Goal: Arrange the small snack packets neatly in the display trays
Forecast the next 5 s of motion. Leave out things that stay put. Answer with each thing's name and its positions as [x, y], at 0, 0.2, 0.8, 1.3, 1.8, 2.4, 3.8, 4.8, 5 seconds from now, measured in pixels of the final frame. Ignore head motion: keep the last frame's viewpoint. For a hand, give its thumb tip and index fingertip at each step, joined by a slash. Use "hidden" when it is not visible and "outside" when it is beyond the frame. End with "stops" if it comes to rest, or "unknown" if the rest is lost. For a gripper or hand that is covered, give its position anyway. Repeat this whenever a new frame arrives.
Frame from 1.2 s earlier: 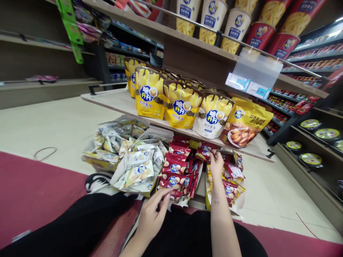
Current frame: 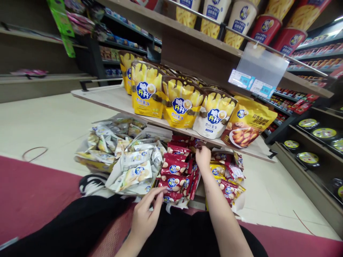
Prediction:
dark red snack packet: hidden hidden hidden [236, 162] [225, 173] [174, 176] [210, 158] [200, 149] [200, 148]
left hand: [162, 195]/[166, 189] [162, 195]/[165, 188] [164, 176]/[163, 165] [150, 184]/[152, 173] [168, 196]/[175, 189] [171, 192]/[169, 183] [163, 192]/[158, 174] [164, 194]/[165, 182] [163, 195]/[164, 183]
right hand: [196, 148]/[195, 145] [185, 151]/[183, 148] [188, 172]/[186, 166] [228, 166]/[225, 157] [229, 170]/[225, 167] [190, 182]/[187, 179] [204, 164]/[203, 164] [201, 155]/[203, 152] [201, 154]/[204, 151]

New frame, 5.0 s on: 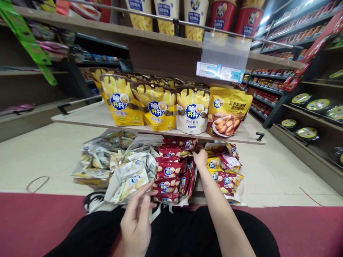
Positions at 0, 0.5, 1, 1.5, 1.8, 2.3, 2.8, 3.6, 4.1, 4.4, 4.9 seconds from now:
dark red snack packet: [232, 161] [232, 161] [228, 161] [197, 180] [173, 187] [174, 191] [181, 203] [174, 182] [166, 186] [167, 194] [174, 193]
left hand: [149, 196]/[151, 185] [153, 197]/[154, 186] [151, 202]/[154, 189] [175, 204]/[172, 189] [164, 199]/[163, 192] [159, 196]/[154, 197] [163, 200]/[161, 197] [159, 208]/[154, 192] [153, 195]/[151, 195] [154, 201]/[156, 197] [158, 205]/[162, 192]
right hand: [194, 151]/[196, 148] [231, 154]/[236, 151] [235, 155]/[233, 152] [216, 169]/[211, 167] [192, 176]/[189, 174] [195, 184]/[194, 188] [192, 176]/[193, 177] [185, 174]/[182, 168] [181, 171]/[177, 170] [179, 199]/[173, 175] [183, 188]/[182, 179]

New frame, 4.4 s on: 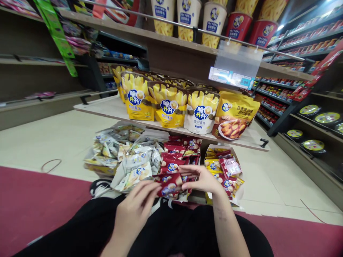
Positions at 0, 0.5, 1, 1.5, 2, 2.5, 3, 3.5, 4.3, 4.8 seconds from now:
dark red snack packet: [173, 186] [180, 185] [193, 148] [191, 149] stops
dark red snack packet: [230, 167] [230, 167] [230, 167] [230, 167] [230, 167] [230, 167] [230, 164] [234, 175] [199, 201] [179, 193]
left hand: [159, 191]/[160, 189] [163, 195]/[167, 184] [161, 196]/[168, 184] [158, 196]/[165, 184] [159, 196]/[167, 185] [159, 197]/[167, 186] [174, 205]/[181, 193] [182, 203]/[182, 189] [189, 207]/[191, 204] [176, 207]/[182, 212]
right hand: [182, 193]/[177, 170] [186, 183]/[185, 175] [196, 145]/[199, 146] [196, 150]/[199, 147] [188, 161]/[200, 149] [202, 164]/[209, 154] [223, 173]/[232, 162] [243, 173]/[237, 165] [215, 190]/[218, 198] [202, 178]/[200, 175]

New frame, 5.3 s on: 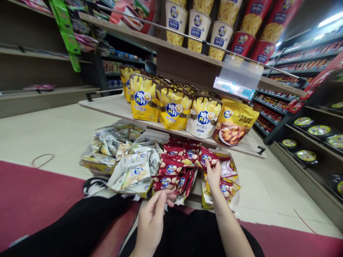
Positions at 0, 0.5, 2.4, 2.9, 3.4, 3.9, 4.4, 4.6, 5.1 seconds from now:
dark red snack packet: [207, 160] [194, 160] [191, 162] [191, 162] [191, 162] [191, 162] hidden hidden hidden
dark red snack packet: [228, 169] [228, 169] [226, 170] [232, 169] [195, 194] [189, 185] [176, 173] [178, 173] [195, 166]
right hand: [208, 159]/[212, 163] [195, 161]/[198, 161] [224, 166]/[230, 166] [235, 169]/[238, 171] [218, 173]/[213, 169] [201, 170]/[202, 172] [196, 165]/[193, 165] [193, 167]/[194, 169] [206, 161]/[204, 161]

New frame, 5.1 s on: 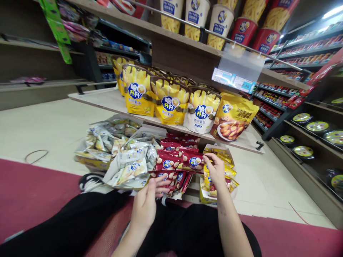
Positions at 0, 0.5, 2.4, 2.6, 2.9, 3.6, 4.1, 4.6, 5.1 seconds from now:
dark red snack packet: [221, 187] [221, 187] [219, 190] [226, 175] [202, 186] [182, 167] [195, 159] [186, 168] [187, 170]
left hand: [155, 178]/[166, 177] [159, 180]/[171, 180] [189, 196]/[193, 196] [191, 197]/[190, 189] [191, 196]/[190, 194] [180, 186]/[174, 183] [167, 181]/[163, 181] [180, 190]/[183, 185] [182, 194]/[186, 183]
right hand: [204, 157]/[202, 157] [197, 158]/[196, 155] [225, 180]/[223, 178] [229, 175]/[227, 176] [214, 174]/[214, 173] [197, 165]/[201, 167] [208, 156]/[208, 161] [194, 161]/[196, 165] [191, 172]/[197, 168]

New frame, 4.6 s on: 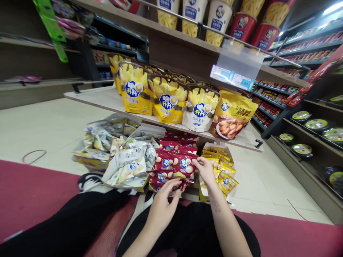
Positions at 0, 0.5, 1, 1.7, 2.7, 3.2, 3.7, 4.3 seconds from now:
dark red snack packet: [184, 166] [186, 169] [185, 168] [190, 175] [190, 175] [190, 175] [200, 175] [195, 174]
display tray of red packets: [172, 168] [172, 168] [172, 168] [172, 170] [173, 169] [179, 170] [185, 171] [184, 171]
left hand: [179, 189]/[182, 183] [181, 192]/[185, 181] [171, 187]/[175, 180] [146, 186]/[142, 179] [161, 187]/[153, 178] [165, 194]/[157, 182] [172, 192]/[165, 180] [166, 176]/[167, 175]
right hand: [193, 159]/[195, 163] [191, 170]/[196, 166] [187, 173]/[195, 164] [241, 178]/[240, 179] unknown

